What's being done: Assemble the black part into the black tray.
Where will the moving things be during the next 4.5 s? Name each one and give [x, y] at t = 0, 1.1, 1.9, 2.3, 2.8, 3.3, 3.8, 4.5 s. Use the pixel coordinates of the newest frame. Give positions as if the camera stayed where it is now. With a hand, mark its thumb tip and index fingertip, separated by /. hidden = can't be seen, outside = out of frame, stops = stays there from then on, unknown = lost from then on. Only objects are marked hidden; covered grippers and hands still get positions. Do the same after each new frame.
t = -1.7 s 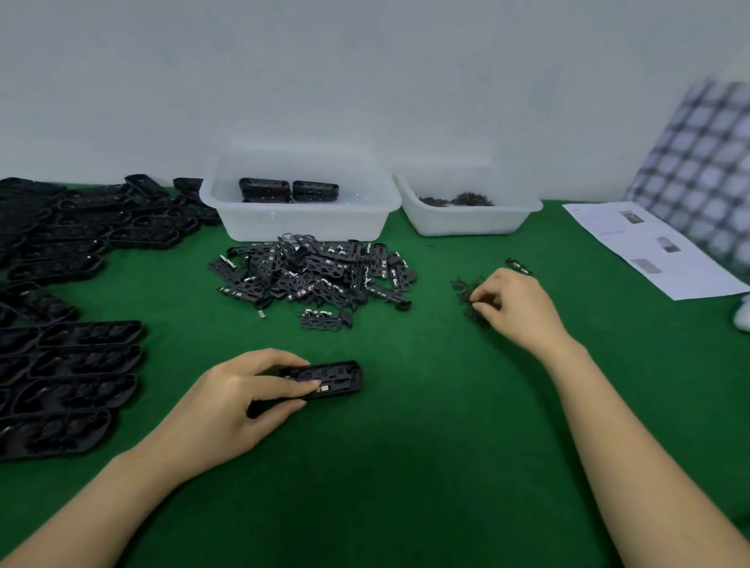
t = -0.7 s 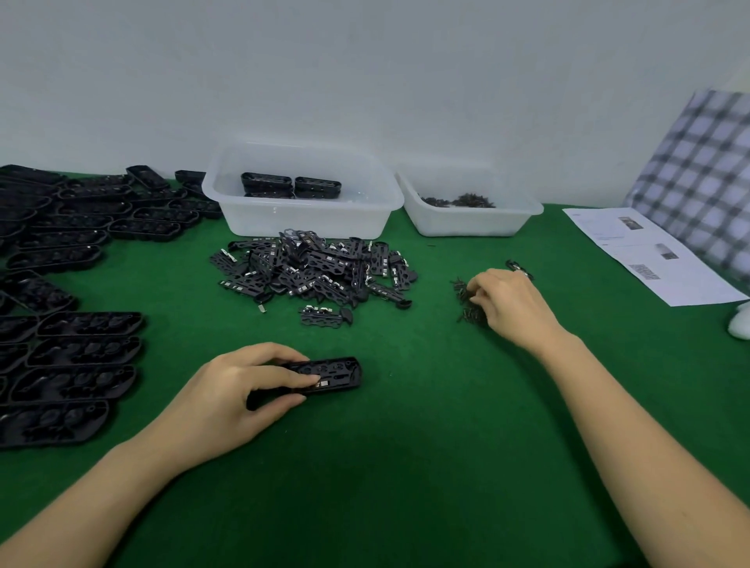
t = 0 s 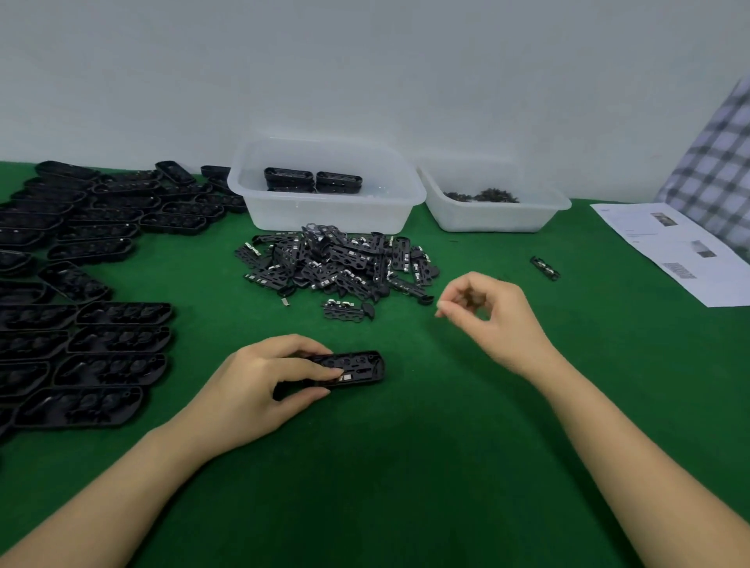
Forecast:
black plastic tray with insert: [334, 370] [346, 365] [333, 356] stops
left hand: [326, 394]/[341, 378] [325, 385]/[338, 367] [322, 376]/[335, 361] [321, 375]/[334, 357] [322, 373]/[335, 355] [322, 373]/[335, 354] [321, 373]/[334, 354] [322, 374]/[334, 347]
right hand: [439, 308]/[439, 310] [362, 371]/[363, 347] [367, 354]/[371, 348] [344, 393]/[349, 389] [365, 320]/[363, 325] [349, 337]/[355, 341] [341, 344]/[349, 340] [354, 372]/[348, 337]

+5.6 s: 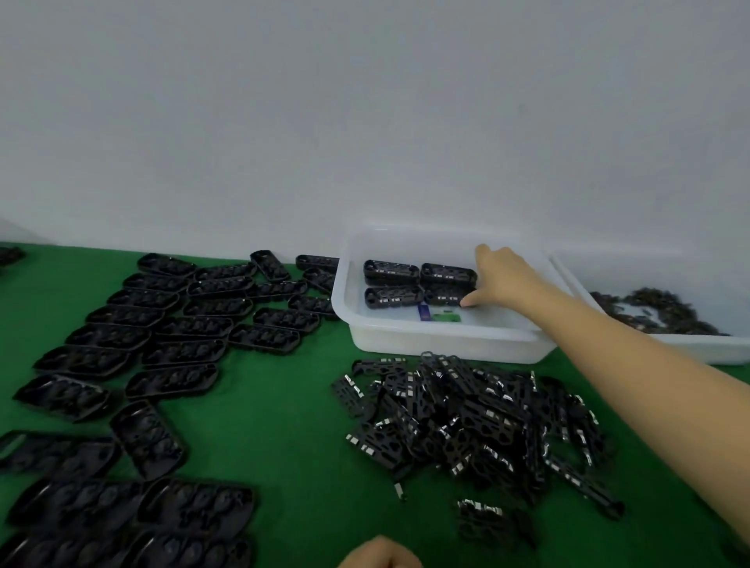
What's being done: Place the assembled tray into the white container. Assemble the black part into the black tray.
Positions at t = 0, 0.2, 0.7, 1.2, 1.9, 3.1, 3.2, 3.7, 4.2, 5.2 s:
black plastic tray: [265, 338] [265, 338] hidden hidden outside outside outside outside outside outside

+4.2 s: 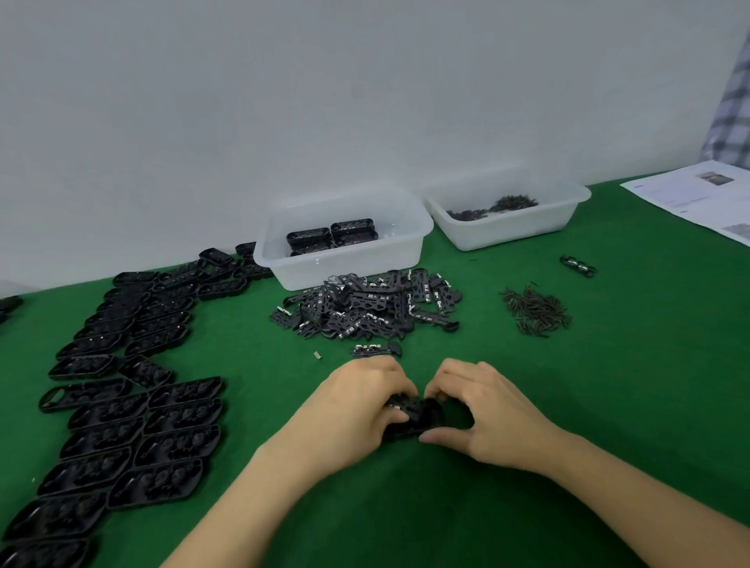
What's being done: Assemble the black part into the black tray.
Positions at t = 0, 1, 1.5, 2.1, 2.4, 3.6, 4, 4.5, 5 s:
black plastic tray: [410, 419] [408, 412] [407, 418] [398, 415] [390, 422] [384, 418] [380, 416] [376, 417] [358, 415]
black perforated part with metal clips: [407, 410] [402, 413] [403, 418] [401, 418] [398, 423] [390, 421] [388, 420] [386, 419] [370, 411]
left hand: [412, 405]/[425, 386] [420, 433]/[420, 397] [408, 445]/[411, 412] [386, 441]/[389, 430] [382, 449]/[394, 430] [375, 447]/[392, 430] [376, 446]/[395, 430] [378, 446]/[394, 428] [364, 438]/[377, 416]
right hand: [411, 438]/[419, 400] [410, 438]/[419, 401] [410, 434]/[419, 400] [408, 442]/[421, 409] [404, 447]/[415, 415] [541, 318]/[539, 318] [520, 310]/[517, 312] [521, 298]/[514, 304] [384, 404]/[386, 404]

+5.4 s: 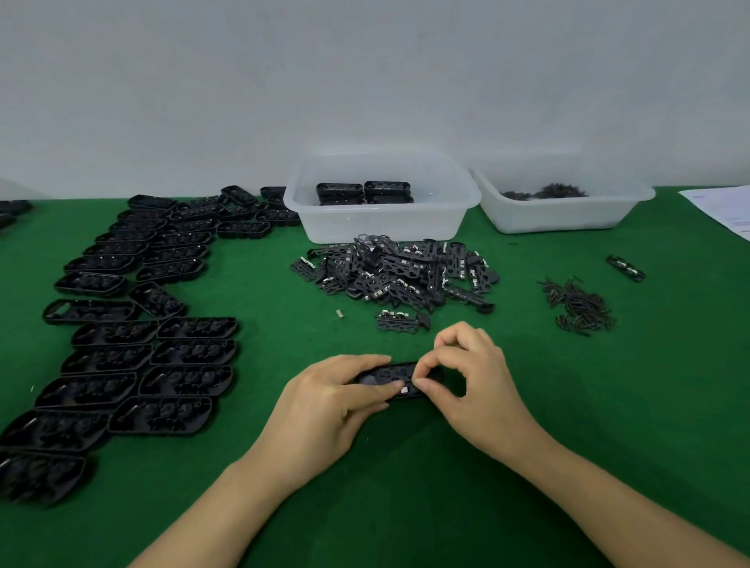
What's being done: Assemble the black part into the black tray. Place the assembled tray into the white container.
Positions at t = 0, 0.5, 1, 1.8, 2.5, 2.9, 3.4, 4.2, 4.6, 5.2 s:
black plastic tray: [396, 382] [398, 380] [399, 381] [396, 375] hidden hidden hidden [385, 180] stops
black plastic tray: [243, 228] [243, 228] [243, 228] [243, 228] [243, 228] [243, 228] [243, 228] [248, 230] [314, 284] [417, 399]
black perforated part with metal clips: [396, 379] [399, 378] [400, 378] [396, 375] hidden hidden hidden [385, 180] stops
left hand: [384, 405]/[403, 385] [383, 402]/[402, 386] [381, 405]/[401, 385] [385, 388]/[388, 341] unknown
right hand: [411, 378]/[414, 380] [411, 382]/[422, 359] [417, 380]/[417, 362] [407, 390]/[405, 352] unknown

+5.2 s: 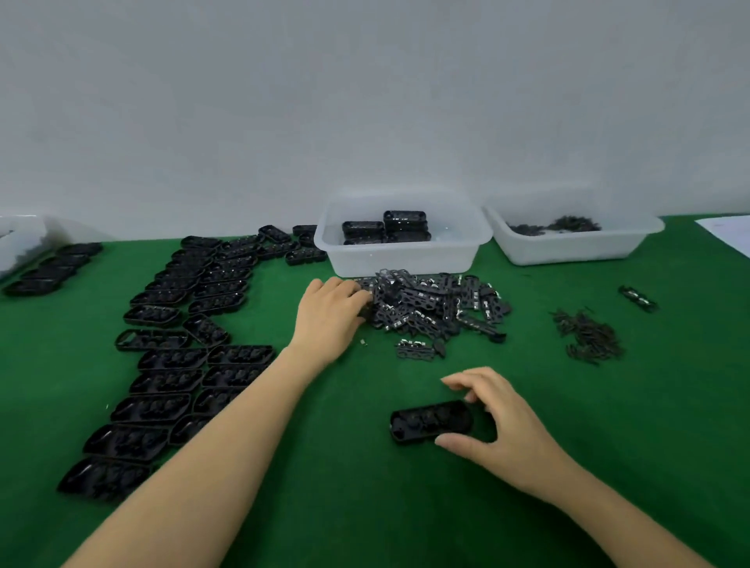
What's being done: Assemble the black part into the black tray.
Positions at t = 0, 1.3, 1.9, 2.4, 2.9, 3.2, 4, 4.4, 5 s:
black perforated part with metal clips: hidden [423, 407] [431, 414] [427, 417] stops
small dark metal pin: hidden hidden hidden hidden hidden hidden [465, 365] [407, 364] [420, 373]
left hand: [357, 318]/[362, 298] [439, 410]/[437, 384] [452, 434]/[442, 401] [419, 436]/[416, 419] [421, 439]/[426, 425] [422, 440]/[432, 425] [443, 381]/[440, 367] [406, 371]/[408, 356] [417, 383]/[419, 367]
right hand: [429, 441]/[434, 384] [441, 442]/[444, 394] [438, 438]/[461, 417] [438, 439]/[459, 416] [434, 438]/[452, 415] [512, 364]/[518, 370] [457, 365]/[461, 368] [401, 373]/[397, 375] [555, 338]/[554, 340]

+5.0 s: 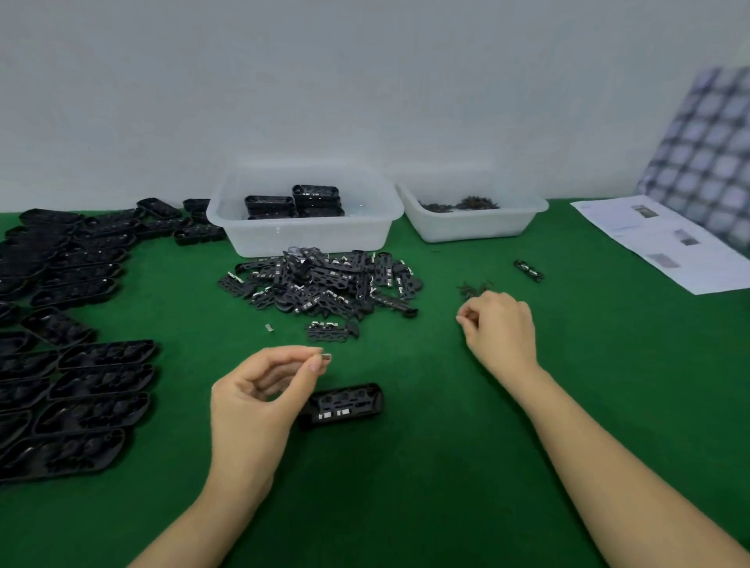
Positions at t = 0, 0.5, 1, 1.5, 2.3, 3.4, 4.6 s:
small dark metal pin: [326, 356] [336, 362] [363, 396] [362, 399] hidden hidden hidden
left hand: [322, 367]/[324, 349] [338, 373]/[340, 363] [362, 399]/[364, 390] [356, 407]/[358, 402] [345, 426]/[343, 382] [342, 422]/[341, 379] unknown
right hand: [461, 311]/[460, 313] [339, 369]/[336, 359] [353, 415]/[357, 383] [352, 421]/[358, 387] [348, 403]/[357, 386] [346, 416]/[357, 381] unknown

